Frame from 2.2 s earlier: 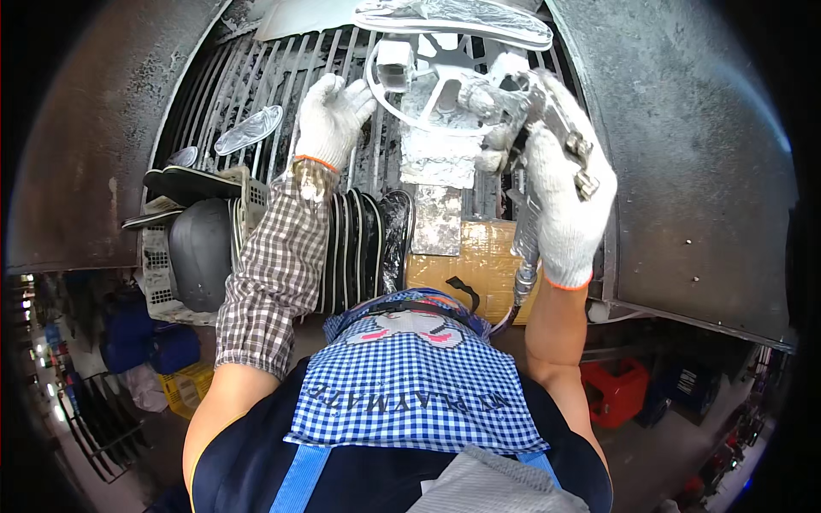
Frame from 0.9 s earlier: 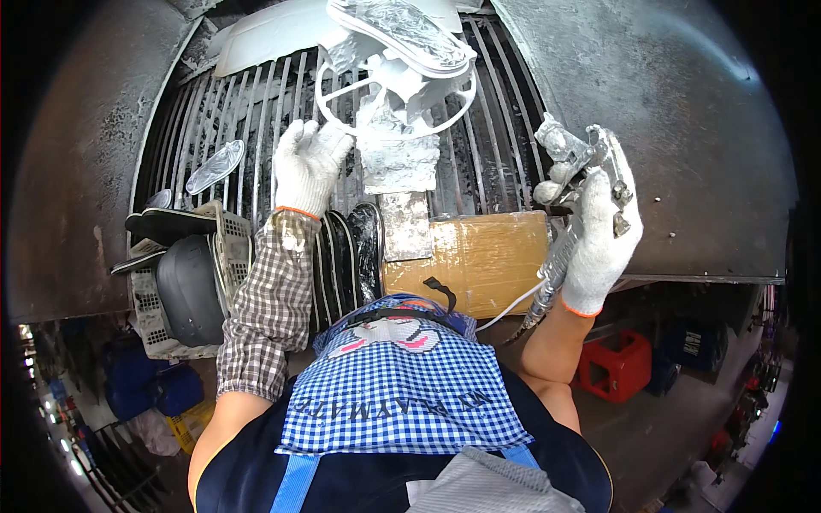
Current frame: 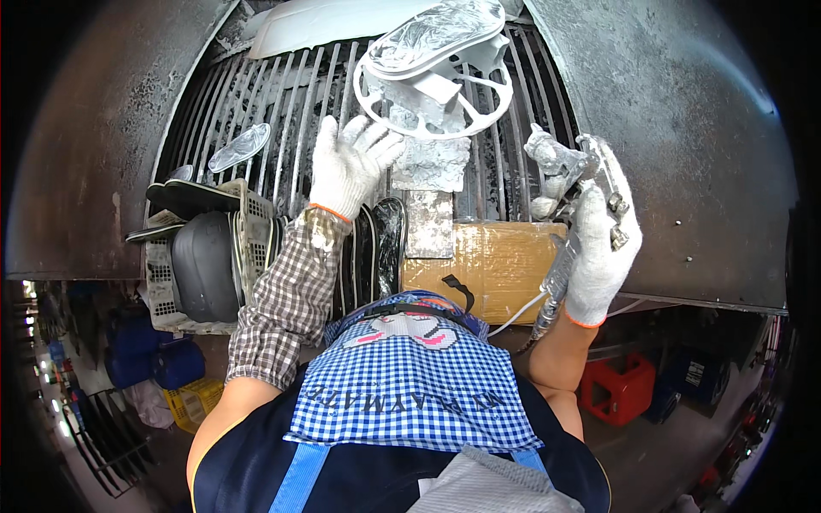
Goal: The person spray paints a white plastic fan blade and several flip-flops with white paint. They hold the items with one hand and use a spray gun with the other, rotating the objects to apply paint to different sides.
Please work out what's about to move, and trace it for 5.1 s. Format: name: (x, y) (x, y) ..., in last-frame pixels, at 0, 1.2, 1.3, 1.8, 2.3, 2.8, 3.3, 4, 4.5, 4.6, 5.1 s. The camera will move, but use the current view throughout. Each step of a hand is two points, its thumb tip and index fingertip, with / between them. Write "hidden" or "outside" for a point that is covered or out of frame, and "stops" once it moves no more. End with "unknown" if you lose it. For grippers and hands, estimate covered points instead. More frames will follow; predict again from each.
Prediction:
paint-coated metal spray gun: (577, 164) (554, 140) (578, 150) (579, 170) (588, 165) (582, 227) (562, 240) (554, 240) (556, 243) (557, 245) (566, 247)
film-masked flip-flop sole: (434, 36) (452, 36) (455, 35) (455, 35) (455, 35) (433, 31) (281, 80) (297, 153) (298, 169) stops
film-masked flip-flop sole: (390, 244) (390, 244) (390, 244) (390, 244) (390, 244) (390, 244) (390, 244) (390, 244) (390, 244) (400, 257) (409, 256)
left hand: (328, 113)/(371, 115) (305, 97)/(344, 94) (305, 95)/(346, 92) (306, 92)/(344, 90) (404, 72)/(415, 66) (457, 64)/(439, 34) (241, 75)/(249, 65) (295, 148)/(307, 146) (386, 192)/(380, 177) (404, 217)/(395, 194) (421, 227)/(415, 216)
right hand: (586, 189)/(590, 145) (552, 164)/(564, 118) (578, 171)/(590, 131) (579, 195)/(588, 147) (590, 187)/(598, 148) (557, 246)/(596, 210) (554, 252)/(581, 224) (536, 245)/(559, 224) (543, 251)/(565, 225) (542, 257)/(565, 230) (544, 266)/(576, 236)

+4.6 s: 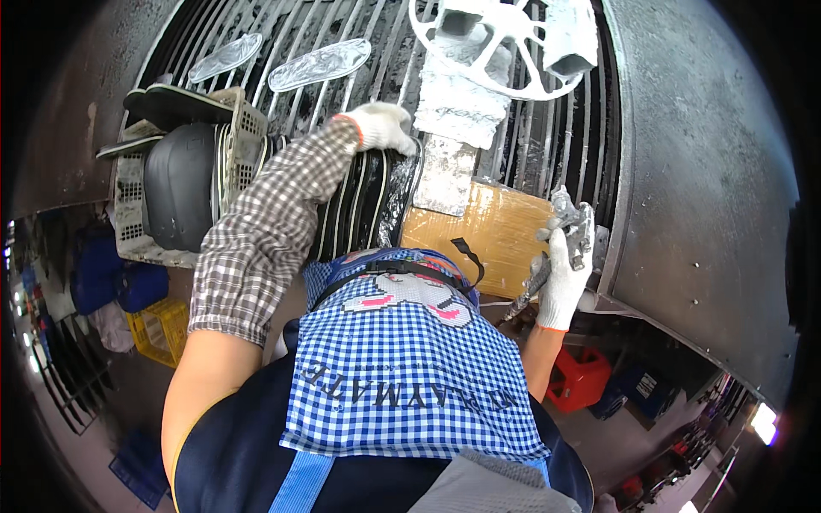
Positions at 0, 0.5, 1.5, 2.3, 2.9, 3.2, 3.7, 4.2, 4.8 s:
paint-coated metal spray gun: (573, 223) (581, 228) (585, 237) (585, 235) (600, 209) (593, 107) (603, 79) (632, 98) (652, 118)
white spoked turntable wheel: (505, 26) (505, 26) (505, 26) (505, 26) (505, 26) (497, 28) (488, 25) (494, 25) (499, 27)
film-masked flip-flop sole: (399, 192) (414, 194) outside outside stops
left hand: (410, 149)/(402, 122) (430, 165)/(426, 151) outside outside (378, 18)/(379, 17) (460, 88)/(469, 80) (463, 84)/(478, 74) (461, 81)/(474, 73) (467, 80)/(479, 79)
right hand: (557, 230)/(582, 210) (556, 240)/(590, 219) (565, 244)/(602, 228) (570, 242)/(603, 226) (590, 224)/(612, 193) (580, 149)/(599, 93) (598, 103)/(615, 54) (629, 120)/(643, 85) (650, 138)/(662, 103)

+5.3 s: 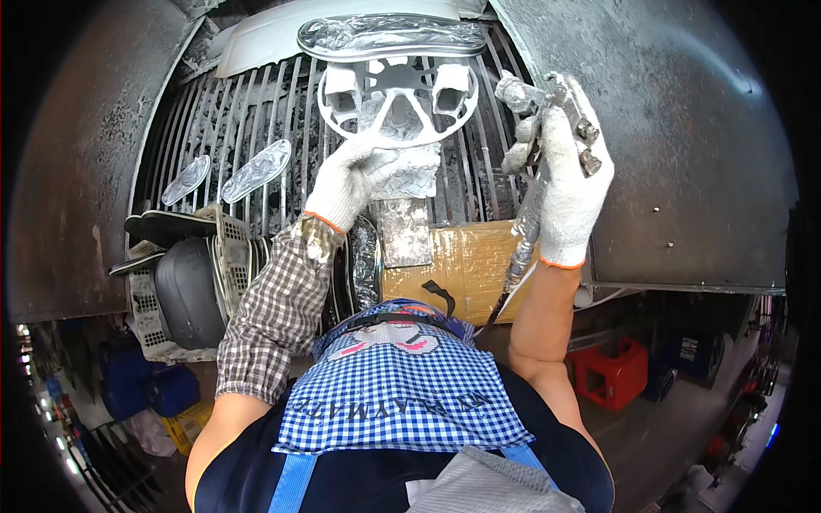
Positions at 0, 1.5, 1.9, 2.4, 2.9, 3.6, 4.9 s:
paint-coated metal spray gun: (548, 103) (561, 142) (524, 134) (516, 110) (538, 106) (499, 85) (560, 122)
left hand: (371, 145)/(387, 132) (347, 145)/(365, 141) (310, 133)/(337, 127) (287, 114)/(310, 117) (281, 109)/(299, 116) (327, 133)/(363, 129) (277, 121)/(307, 120)
right hand: (553, 116)/(557, 85) (567, 161)/(568, 121) (532, 156)/(536, 113) (515, 131)/(520, 96) (531, 122)/(545, 86) (497, 106)/(503, 69) (562, 146)/(570, 107)

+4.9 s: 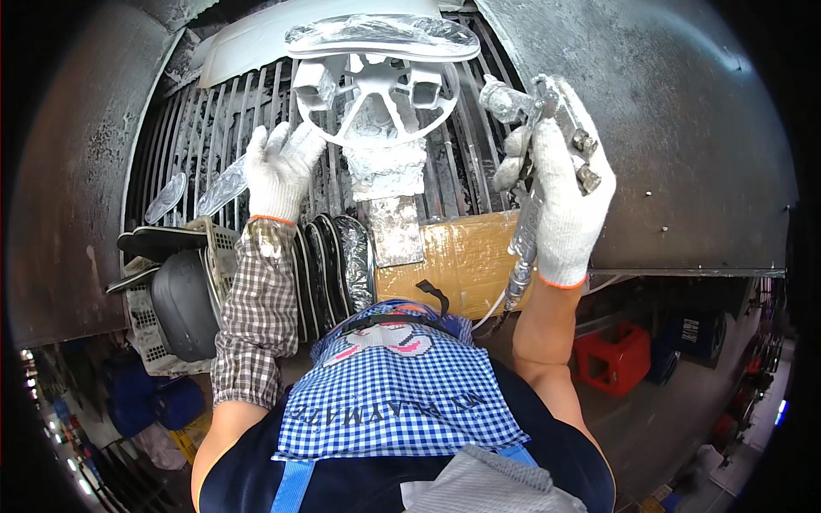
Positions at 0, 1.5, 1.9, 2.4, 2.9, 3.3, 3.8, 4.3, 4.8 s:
paint-coated metal spray gun: (539, 108) (519, 154) (495, 117) (496, 89) (444, 85) (513, 92) (549, 122) (561, 152) (553, 161)
white spoked turntable wheel: (376, 87) (382, 106) (380, 99) (372, 86) stops
film-masked flip-flop sole: (382, 36) (378, 48) (365, 50) (357, 40) (362, 37) (370, 36) stops
left hand: (259, 128)/(289, 125) (264, 119)/(292, 118) (268, 125)/(294, 123) (314, 135)/(350, 127) (291, 132)/(328, 125) (277, 132)/(308, 127) (304, 135)/(329, 137) (293, 135)/(339, 127) (293, 138)/(340, 134)
right hand: (542, 132)/(549, 92) (529, 177)/(526, 127) (504, 139)/(502, 97) (498, 103)/(509, 68) (443, 112)/(452, 70) (512, 109)/(522, 77) (554, 132)/(563, 104) (559, 161)/(569, 136) (556, 169)/(561, 144)

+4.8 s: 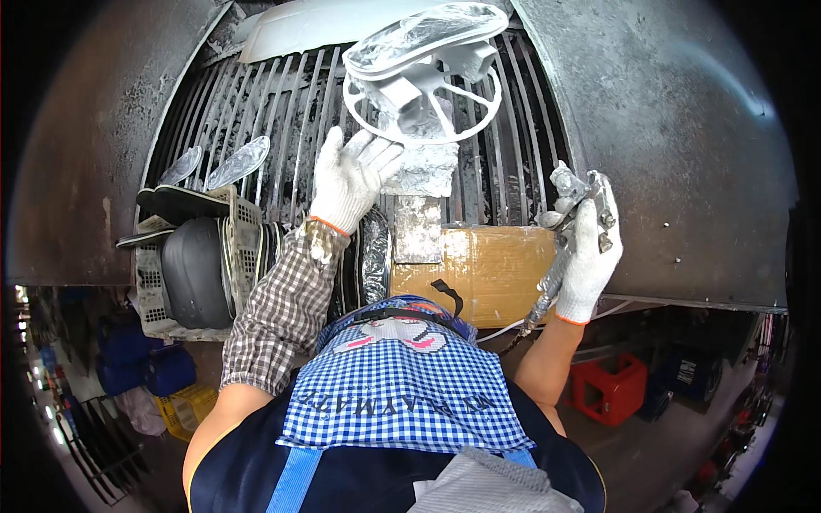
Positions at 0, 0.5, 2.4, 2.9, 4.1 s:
paint-coated metal spray gun: (586, 194) (584, 200) (580, 206) (580, 209) (559, 215)
film-masked flip-flop sole: (425, 38) (432, 38) (431, 30) (433, 34) (275, 59)
left hand: (333, 126)/(379, 128) (311, 110)/(355, 113) (341, 36)/(407, 35) (350, 36)/(409, 42) (236, 82)/(246, 76)
right hand: (588, 202)/(596, 178) (585, 209)/(593, 187) (579, 213)/(589, 189) (582, 216)/(590, 192) (564, 217)/(568, 197)

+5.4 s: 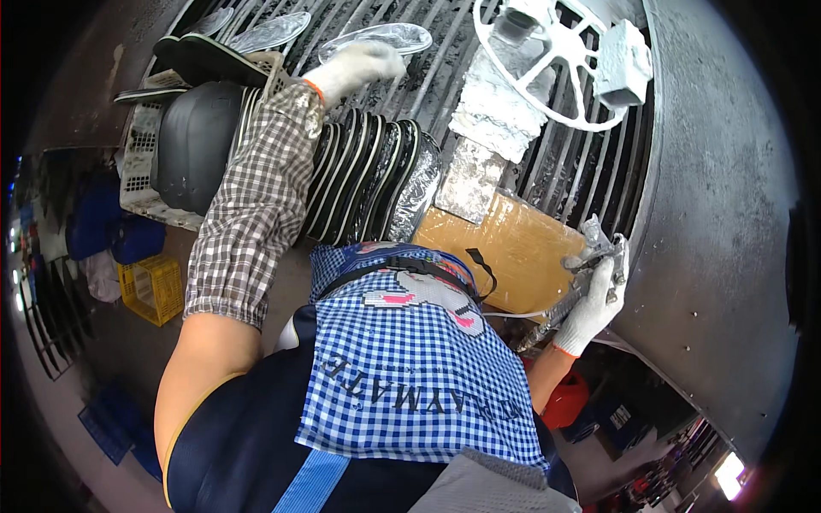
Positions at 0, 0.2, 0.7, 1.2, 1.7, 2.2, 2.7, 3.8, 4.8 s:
paint-coated metal spray gun: (605, 250) (605, 251) (609, 263) (619, 272) (622, 279) (621, 276) (621, 271) (627, 254) (672, 123)
film-masked flip-flop sole: (416, 190) (416, 190) (408, 187) (511, 180) (621, 4) outside (607, 8) stops
left hand: (401, 71)/(402, 66) (423, 140)/(425, 108) (421, 149)/(417, 140) (519, 138)/(529, 125) outside outside (628, 30)/(644, 3) outside (504, 80)/(519, 79)
right hand: (606, 259)/(617, 241) (607, 260)/(619, 243) (609, 272)/(622, 253) (615, 282)/(628, 266) (620, 288)/(631, 273) (620, 285)/(632, 271) (619, 281)/(632, 265) (628, 265)/(640, 243) (673, 150)/(687, 112)

